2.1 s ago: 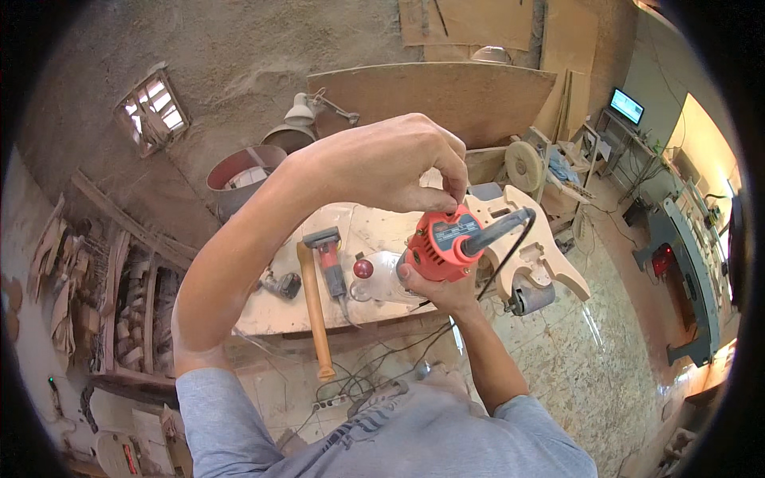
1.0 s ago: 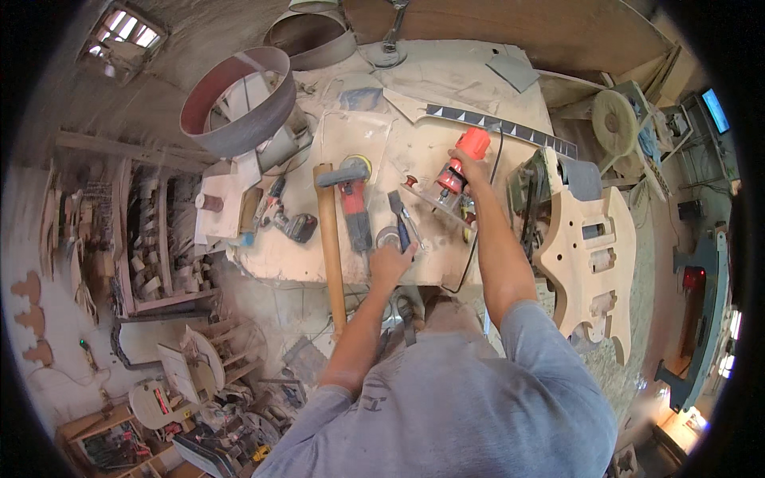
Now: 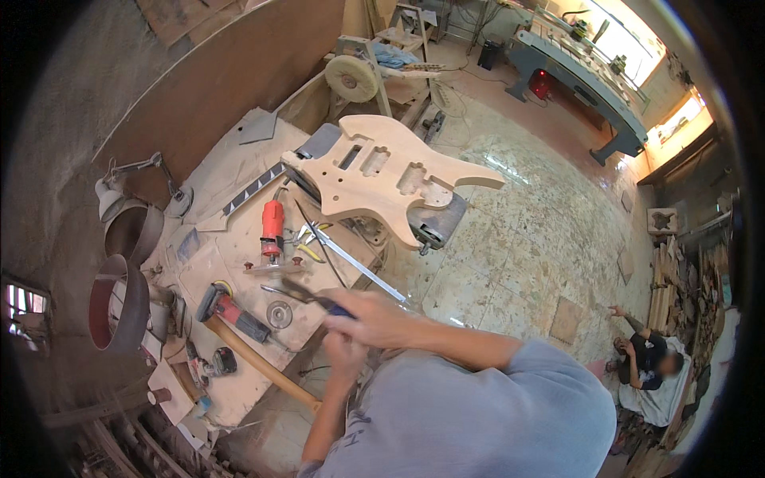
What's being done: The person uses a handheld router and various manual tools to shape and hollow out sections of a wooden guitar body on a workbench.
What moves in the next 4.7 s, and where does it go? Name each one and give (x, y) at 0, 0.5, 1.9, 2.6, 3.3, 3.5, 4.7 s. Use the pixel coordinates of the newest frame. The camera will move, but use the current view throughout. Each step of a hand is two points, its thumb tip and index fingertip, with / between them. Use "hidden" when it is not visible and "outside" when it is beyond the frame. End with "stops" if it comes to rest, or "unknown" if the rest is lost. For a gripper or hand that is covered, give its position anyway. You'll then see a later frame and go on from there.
blue-handled chisel: (316, 300) (502, 241) (467, 217) (446, 210) (445, 217) (443, 217) (436, 220)
left hand: (359, 327)/(356, 323) (442, 234)/(434, 209) (347, 155)/(318, 150) (351, 152)/(322, 150) (349, 152)/(321, 148) (350, 152)/(323, 147) (346, 154)/(318, 152)
right hand: (327, 326)/(318, 296) (502, 259)/(500, 243) (496, 238)/(472, 210) (475, 236)/(452, 204) (468, 256)/(453, 215) (466, 256)/(453, 212) (465, 248)/(444, 216)

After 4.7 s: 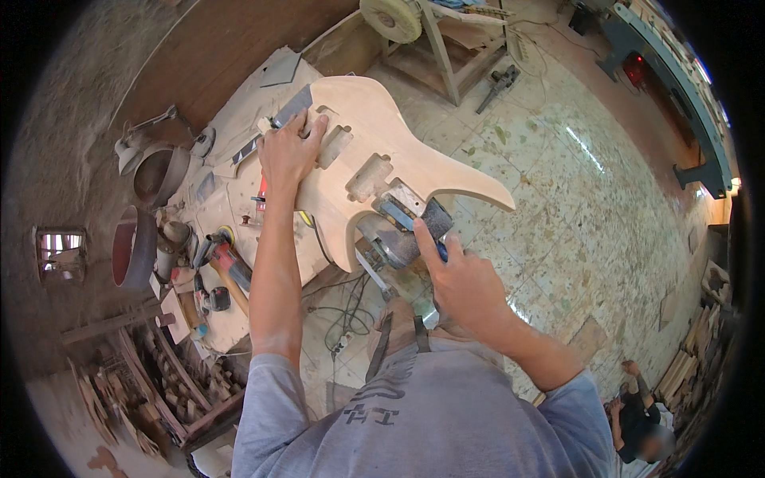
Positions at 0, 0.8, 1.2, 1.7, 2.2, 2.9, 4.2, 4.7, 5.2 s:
blue-handled chisel: (414, 227) (444, 233) (433, 226) (424, 215) (436, 229) (451, 227) (414, 222) (491, 292) (519, 294)
left hand: (326, 122)/(303, 114) (326, 119)/(302, 110) (326, 122)/(303, 115) (330, 121)/(309, 115) (327, 119)/(304, 113) (329, 118)/(306, 112) (328, 117)/(306, 112) (280, 131)/(277, 120) (288, 191)/(299, 189)
right hand: (444, 271)/(424, 224) (471, 276)/(453, 228) (462, 269)/(445, 218) (455, 259)/(436, 205) (472, 276)/(453, 222) (497, 256)/(463, 217) (453, 259)/(430, 214) (490, 312)/(498, 298) (515, 313)/(522, 304)

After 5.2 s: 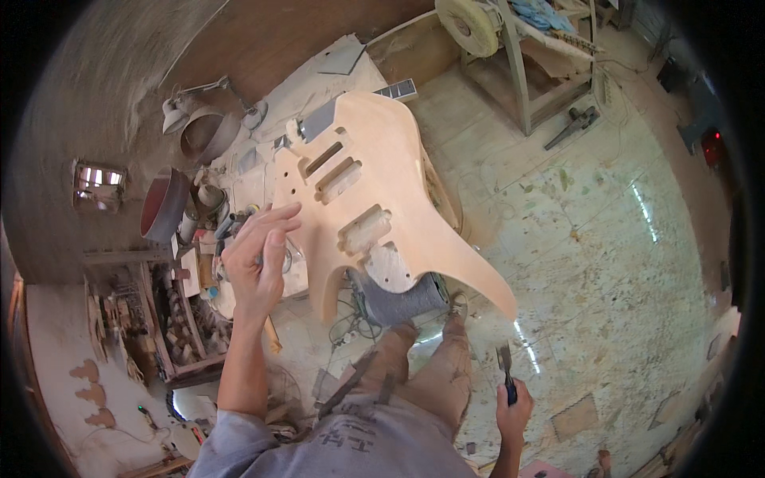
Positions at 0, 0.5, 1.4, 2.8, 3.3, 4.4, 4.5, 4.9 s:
blue-handled chisel: (508, 375) (452, 383) (332, 237) (321, 240) stops
wooden guitar neck with dark fretboard: (271, 333) (271, 333) (271, 333) (233, 295) (215, 317) (253, 302) (240, 306) (210, 280)
left hand: (276, 226)/(294, 221) (240, 257)/(250, 247) (247, 280)/(251, 281) (287, 281)/(269, 280) (270, 291)/(271, 291) (270, 345)/(263, 340) (265, 340)/(257, 336) (281, 337)/(276, 318)
right hand: (500, 388)/(511, 381) (458, 392)/(468, 387) (351, 245)/(364, 231) (389, 344)/(397, 336) (385, 363)/(397, 353) (482, 396)/(484, 398) (487, 382)/(490, 383) (377, 423)/(398, 360)

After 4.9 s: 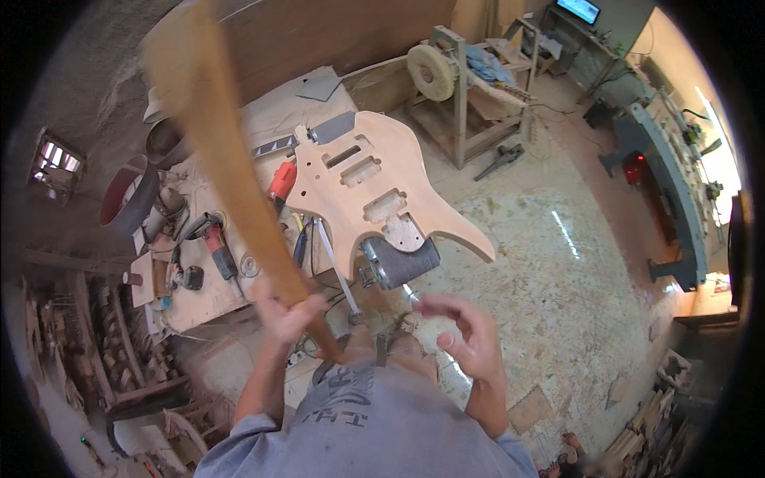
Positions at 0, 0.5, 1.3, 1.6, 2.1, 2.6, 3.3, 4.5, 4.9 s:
wooden guitar neck with dark fretboard: (263, 233) (547, 323) (483, 334) (481, 298) (469, 314) (491, 315) (465, 316) (445, 320) (430, 320)
left hand: (316, 298)/(304, 285) (421, 262)/(414, 234) (407, 226)/(399, 219) (374, 231)/(365, 231) (390, 204)/(392, 199) (416, 214)/(413, 214) (360, 185)/(362, 190) (376, 233)/(387, 162) (365, 230)/(391, 154)
right hand: (434, 338)/(428, 296) (544, 313)/(537, 302) (469, 344)/(466, 338) (474, 323)/(492, 291) (450, 315)/(464, 279) (475, 341)/(502, 314) (444, 319)/(461, 283) (446, 350)/(457, 309) (456, 345)/(452, 350)

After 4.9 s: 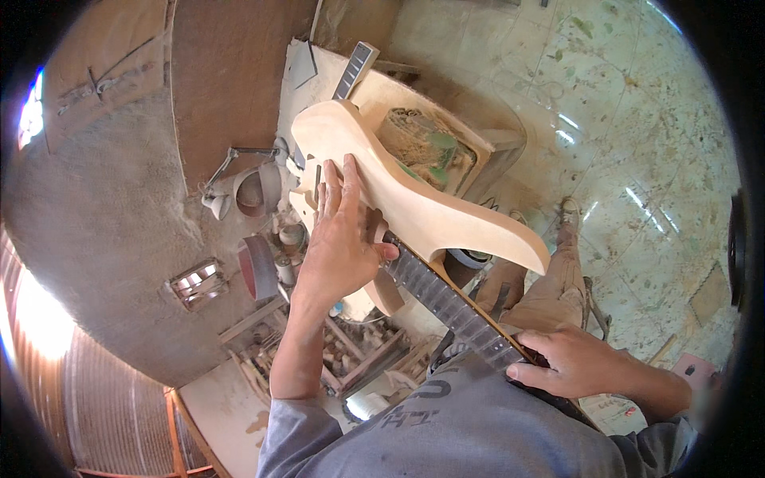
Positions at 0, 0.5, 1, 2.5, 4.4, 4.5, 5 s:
wooden guitar neck with dark fretboard: (488, 337) (484, 331) (512, 341) (509, 327) (508, 375) (510, 373) (477, 377)
left hand: (385, 250)/(342, 153) (389, 246)/(345, 156) (421, 208)/(374, 131) (377, 192)/(368, 173) (373, 182)/(356, 159) (377, 176)/(360, 155) (390, 151)/(382, 134)
right hand: (511, 375)/(529, 361) (486, 350)/(506, 337) (449, 279)/(442, 212) (473, 257)/(424, 202) (492, 351)/(477, 312) (492, 354)/(481, 313) (484, 382)/(452, 362)

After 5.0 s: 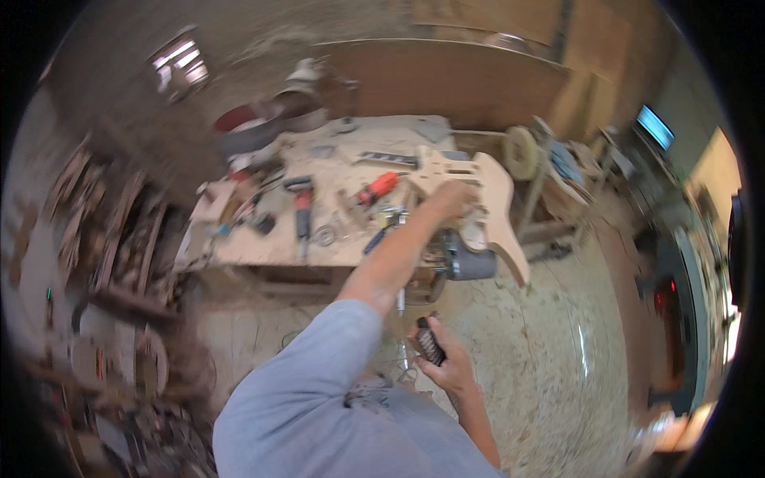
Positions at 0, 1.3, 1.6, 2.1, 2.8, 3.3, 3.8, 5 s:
wooden guitar neck with dark fretboard: (430, 345) (276, 258) (279, 270) (280, 267) (279, 251) stops
left hand: (471, 209)/(474, 202) (287, 258)/(280, 259) (284, 268)/(276, 265) (291, 254)/(279, 247) (314, 222)/(311, 212) (463, 274)/(462, 236) (454, 267)/(458, 243) (453, 275)/(456, 238)
right hand: (415, 363)/(424, 320) (380, 307)/(383, 306) (415, 353)/(418, 356) (421, 393)/(420, 396) (405, 424)/(405, 427) (432, 421)/(431, 420) (455, 422)/(454, 422) (405, 432)/(409, 432)

